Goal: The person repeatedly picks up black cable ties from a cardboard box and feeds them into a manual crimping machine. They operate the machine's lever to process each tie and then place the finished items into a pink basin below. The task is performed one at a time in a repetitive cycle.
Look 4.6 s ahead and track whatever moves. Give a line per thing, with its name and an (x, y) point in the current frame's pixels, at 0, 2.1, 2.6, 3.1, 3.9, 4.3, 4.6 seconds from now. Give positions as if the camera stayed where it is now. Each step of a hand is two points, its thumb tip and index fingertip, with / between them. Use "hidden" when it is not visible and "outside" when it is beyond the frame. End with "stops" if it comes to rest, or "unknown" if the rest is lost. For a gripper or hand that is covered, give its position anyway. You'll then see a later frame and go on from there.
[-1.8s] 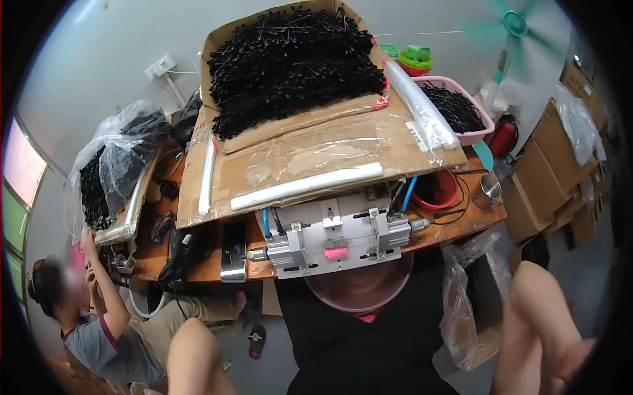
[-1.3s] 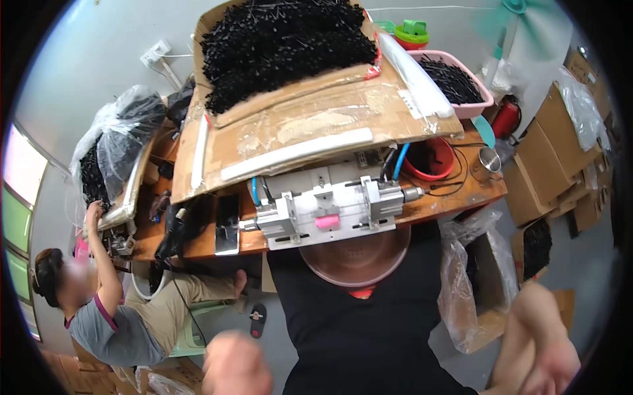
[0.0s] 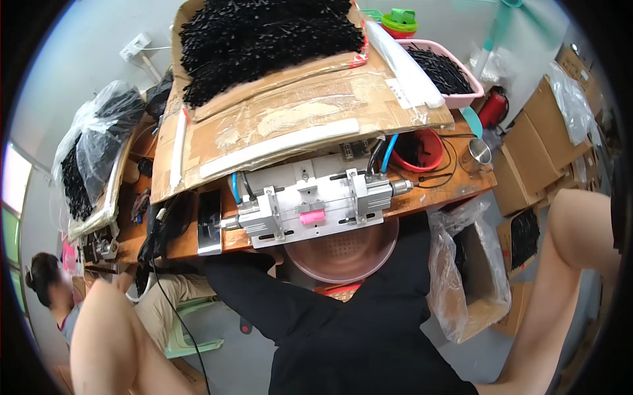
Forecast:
bunch of black cable ties: hidden hidden hidden hidden (295, 43) (293, 80) (288, 103)

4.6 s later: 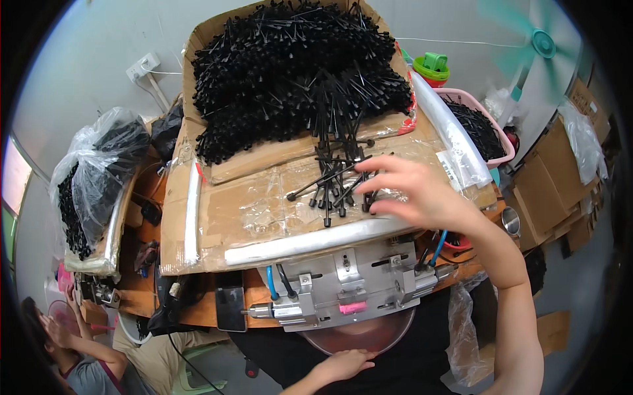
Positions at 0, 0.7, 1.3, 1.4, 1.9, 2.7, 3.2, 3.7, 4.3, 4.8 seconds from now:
black cable tie: (318, 182) (287, 182) (347, 300) (349, 296) (352, 294) hidden hidden hidden hidden hidden
black cable tie: hidden (384, 167) (480, 181) (484, 198) (479, 220) (353, 300) (357, 303) hidden hidden hidden
left hand: (374, 363)/(376, 353) (268, 206)/(274, 196) (358, 336)/(352, 310) (360, 334)/(356, 306) (355, 329)/(356, 299) (336, 356)/(322, 324) (280, 353)/(260, 335) (196, 348)/(203, 348) (57, 308)/(59, 306) (273, 375)/(275, 375)
right hand: (374, 208)/(366, 190) (393, 182)/(375, 177) (505, 215)/(491, 198) (507, 232)/(493, 209) (475, 274)/(476, 261) (353, 332)/(353, 305) (361, 336)/(364, 306) (439, 301)/(440, 291) (431, 293)/(434, 281) (429, 289)/(431, 276)

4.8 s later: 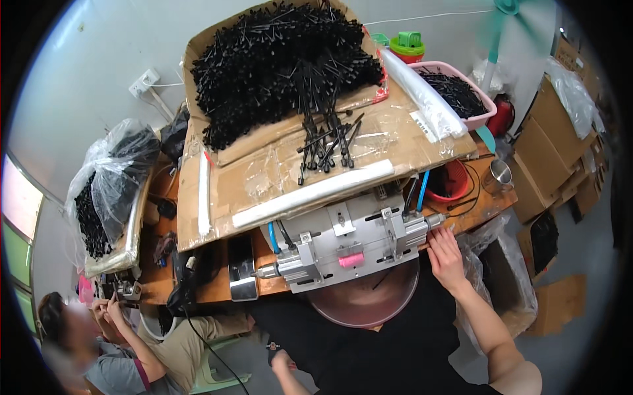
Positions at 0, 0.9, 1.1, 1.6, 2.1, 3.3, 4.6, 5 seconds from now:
black cable tie: hidden (297, 123) (265, 119) (352, 249) (353, 248) hidden hidden hidden
black cable tie: hidden (340, 73) (370, 55) (446, 140) (429, 190) hidden hidden hidden
black cable tie: hidden (283, 160) (283, 160) (283, 160) (283, 160) (354, 249) hidden hidden
black cable tie: hidden hidden hidden (345, 148) (345, 148) (345, 144) (353, 251) hidden
black cable tie: hidden hidden hidden (303, 155) (303, 155) (303, 155) (283, 170) (298, 213)
black cable tie: hidden hidden hidden hidden hidden hidden (348, 145) (318, 150)
left hand: (293, 358)/(294, 358) (275, 134)/(281, 126) (265, 155)/(265, 119) (366, 289)/(358, 255) (364, 289)/(358, 254) (363, 292)/(357, 260) (277, 203)/(278, 191) (312, 259)/(299, 219)
right hand: (431, 248)/(430, 234) (332, 77)/(332, 81) (389, 44)/(374, 42) (471, 182)/(459, 162) (413, 246)/(419, 231) (353, 156)/(353, 140) (362, 290)/(354, 262) (339, 159)/(342, 153)

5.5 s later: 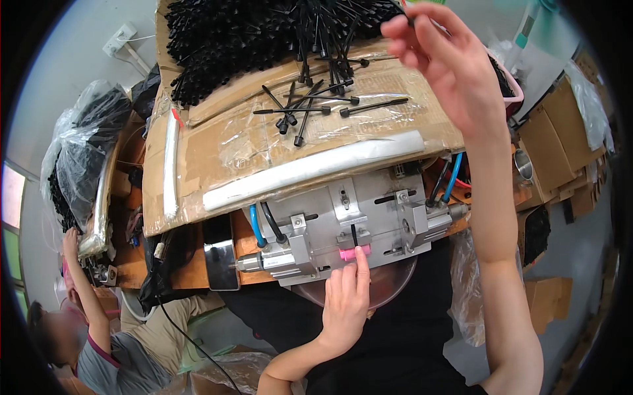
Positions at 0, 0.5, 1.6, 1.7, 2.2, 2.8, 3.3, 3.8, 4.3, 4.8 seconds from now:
black cable tie: (401, 12) (356, 252) hidden hidden hidden hidden hidden hidden hidden hidden
black cable tie: (292, 111) (292, 111) (293, 147) (289, 182) (352, 236) hidden hidden hidden hidden hidden
black cable tie: (374, 106) (374, 106) (388, 64) (416, 70) (464, 126) (354, 244) hidden hidden hidden hidden
black cable tie: hidden hidden hidden hidden hidden hidden hidden (259, 154) (355, 236) hidden
black cable tie: hidden hidden hidden hidden hidden hidden (327, 88) (357, 65) (442, 112) (369, 250)
left hand: (361, 283)/(359, 248) (334, 284)/(320, 246) (316, 183)/(305, 166) (302, 234)/(299, 223) (363, 280)/(358, 247) (331, 290)/(314, 253) (310, 121)/(315, 110) (267, 184)/(258, 166) (357, 289)/(359, 250) (334, 149)/(333, 115)
right hand: (426, 23)/(404, 7) (363, 286)/(359, 255) (379, 94)/(378, 82) (410, 109)/(409, 97) (461, 169)/(460, 149) (360, 285)/(357, 253) (345, 88)/(336, 80) (364, 55)/(352, 62) (470, 156)/(461, 133) (375, 288)/(371, 257)

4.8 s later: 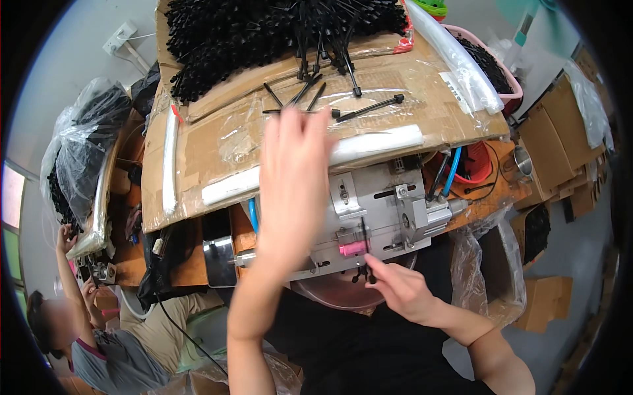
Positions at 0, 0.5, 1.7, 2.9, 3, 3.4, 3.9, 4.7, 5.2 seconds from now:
black cable tie: (366, 247) (353, 247) hidden hidden hidden hidden hidden hidden hidden
black cable tie: (301, 112) (294, 138) hidden hidden hidden hidden hidden hidden hidden
black cable tie: (371, 108) (371, 108) (351, 243) hidden hidden hidden hidden hidden hidden
black cable tie: (315, 98) (315, 98) (310, 103) (349, 234) (349, 234) (349, 235) hidden hidden hidden
black cable tie: (352, 74) (352, 74) (352, 74) (461, 138) (462, 162) (384, 232) (351, 247) hidden hidden
black cable tie: hidden hidden hidden hidden hidden hidden hidden (286, 120) (257, 103)
black cable tie: hidden hidden hidden hidden hidden hidden hidden (337, 86) (354, 84)
left hand: (328, 144)/(326, 109) (314, 183)/(318, 164) (309, 139)/(303, 132) (362, 279)/(354, 247) (362, 279)/(353, 248) (361, 283)/(351, 247) (315, 281)/(298, 240) (258, 157)/(271, 142) (230, 99)/(244, 102)
right hand: (373, 285)/(368, 254) (390, 244)/(378, 217) (361, 279)/(358, 255) (452, 187)/(460, 167) (445, 207)/(455, 186) (382, 278)/(382, 247) (357, 286)/(349, 250) (354, 112)/(355, 103) (364, 110)/(361, 97)

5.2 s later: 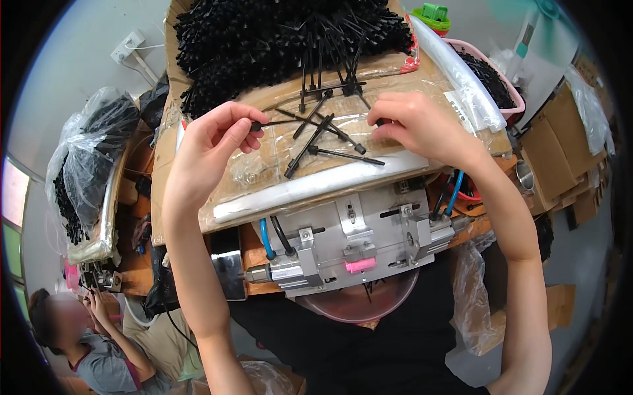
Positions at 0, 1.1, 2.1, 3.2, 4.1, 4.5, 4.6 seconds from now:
black cable tie: (277, 123) (356, 251) hidden hidden hidden hidden hidden
black cable tie: (368, 107) (460, 122) (360, 258) hidden hidden hidden hidden
black cable tie: hidden (261, 160) (279, 145) (365, 269) hidden hidden hidden
black cable tie: hidden (313, 137) (313, 137) (387, 249) hidden hidden hidden
black cable tie: hidden (280, 149) (280, 149) (280, 149) (362, 248) stops
black cable tie: (346, 155) (346, 155) (346, 155) (346, 155) (315, 126) (442, 153) (452, 178)
left hand: (251, 119)/(264, 122) (359, 300)/(361, 265) (290, 140)/(271, 136) (335, 243)/(334, 208) (370, 293)/(365, 264) stops
right hand: (377, 132)/(375, 120) (475, 148)/(466, 132) (367, 294)/(363, 265) (386, 290)/(386, 270) (332, 132)/(331, 125) (437, 209)/(439, 178) (445, 223)/(448, 194)

